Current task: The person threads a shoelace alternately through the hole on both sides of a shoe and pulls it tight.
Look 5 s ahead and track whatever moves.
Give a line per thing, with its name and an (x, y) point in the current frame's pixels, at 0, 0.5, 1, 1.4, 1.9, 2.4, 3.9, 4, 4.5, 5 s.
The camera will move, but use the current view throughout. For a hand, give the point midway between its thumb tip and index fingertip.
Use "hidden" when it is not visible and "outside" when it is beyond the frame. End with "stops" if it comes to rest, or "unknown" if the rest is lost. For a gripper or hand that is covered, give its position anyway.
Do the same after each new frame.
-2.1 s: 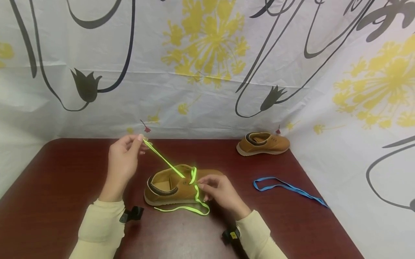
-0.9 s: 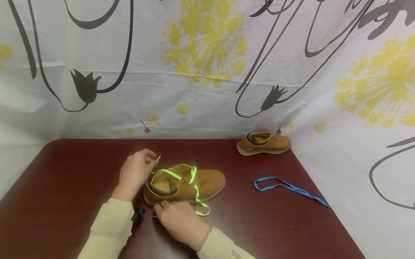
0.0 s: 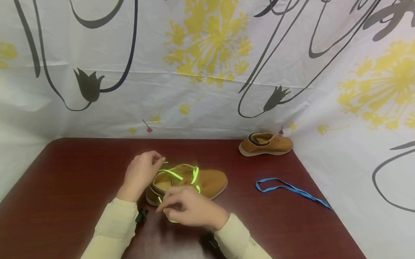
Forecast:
neon green shoelace: (195, 177) (184, 189) (189, 178) (192, 177) (196, 175) (196, 175) (196, 176) (196, 176) (196, 178) (194, 179)
left hand: (167, 159) (178, 162) (189, 169) (190, 168) (189, 168) (189, 168) (191, 176) (191, 175) (189, 174) (182, 175)
right hand: (167, 211) (183, 181) (189, 163) (193, 153) (196, 154) (193, 158) (193, 164) (192, 165) (194, 167) (194, 172)

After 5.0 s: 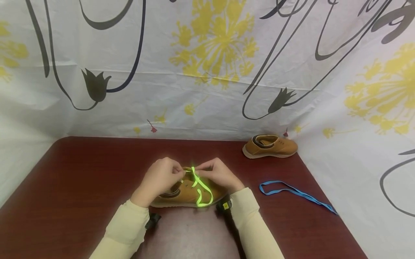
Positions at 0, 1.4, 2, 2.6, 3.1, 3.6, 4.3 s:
neon green shoelace: (197, 180) (191, 174) (187, 174) (185, 176) stops
left hand: (186, 175) (155, 177) (148, 197) (136, 232) (140, 239) (155, 231) (162, 211)

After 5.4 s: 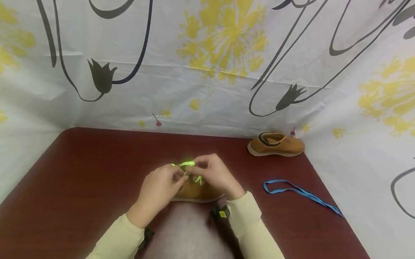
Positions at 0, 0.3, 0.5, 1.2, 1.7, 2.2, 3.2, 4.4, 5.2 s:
neon green shoelace: (190, 169) (191, 169) (191, 170) (188, 169) (189, 169) (196, 181) (181, 174) (190, 178) (191, 177)
left hand: (190, 180) (192, 185) (193, 185) (191, 186) (197, 184) (198, 183) (170, 159) (167, 223) (169, 168)
right hand: (191, 172) (193, 170) (195, 171) (197, 178) (195, 179) (195, 178) (197, 182) (198, 168) (199, 165)

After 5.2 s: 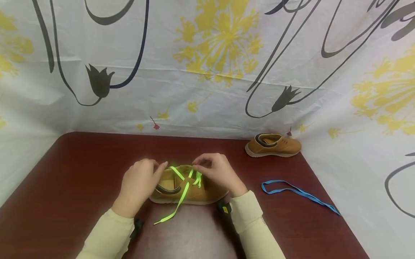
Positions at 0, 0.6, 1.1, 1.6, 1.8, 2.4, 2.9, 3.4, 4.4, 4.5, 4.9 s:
left hand: (167, 170) (176, 169) (178, 160) (173, 148) (172, 145) (183, 164) (187, 173) (187, 179) (190, 171) (190, 171) (187, 168)

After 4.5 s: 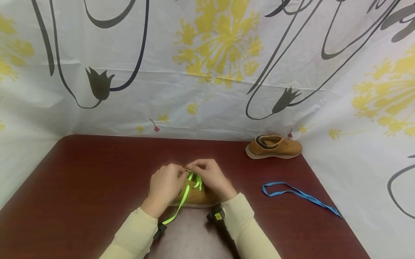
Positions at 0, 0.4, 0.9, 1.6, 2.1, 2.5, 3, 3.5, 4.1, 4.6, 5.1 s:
tan leather shoe: (191, 190) (191, 190) (191, 190) (190, 191) (191, 191) (191, 191) (190, 191) (189, 190) (193, 190) (194, 190) (182, 191)
neon green shoelace: (193, 180) (191, 179) (192, 179) (192, 178) (193, 178) (193, 178) (193, 178) (192, 178) (192, 179) (192, 180) (180, 179)
left hand: (190, 173) (188, 170) (189, 169) (189, 170) (189, 170) (189, 170) (189, 170) (179, 180) (180, 190) (182, 189) (167, 188)
right hand: (191, 167) (192, 166) (192, 165) (200, 152) (210, 140) (210, 142) (206, 156) (215, 169) (219, 188) (219, 190) (210, 189)

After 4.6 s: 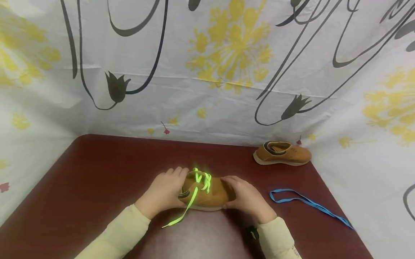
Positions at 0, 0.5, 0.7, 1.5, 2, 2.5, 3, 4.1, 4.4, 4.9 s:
tan leather shoe: (202, 192) (190, 192) (179, 189) (123, 177) (101, 175) (100, 174) (96, 174) stops
neon green shoelace: (200, 181) (189, 180) (178, 179) (122, 166) (98, 166) stops
tan leather shoe: (283, 154) (283, 154) (283, 154) (283, 154) (283, 154) (283, 154) (283, 154) (282, 155) (282, 155) (274, 162)
left hand: (190, 190) (176, 189) (166, 185) (108, 174) (84, 175) (84, 171) (133, 170) (245, 185) (244, 184) (241, 175)
right hand: (226, 192) (217, 192) (217, 192) (219, 196) (220, 197) (248, 177) (282, 157) (279, 152) (276, 153) (266, 161)

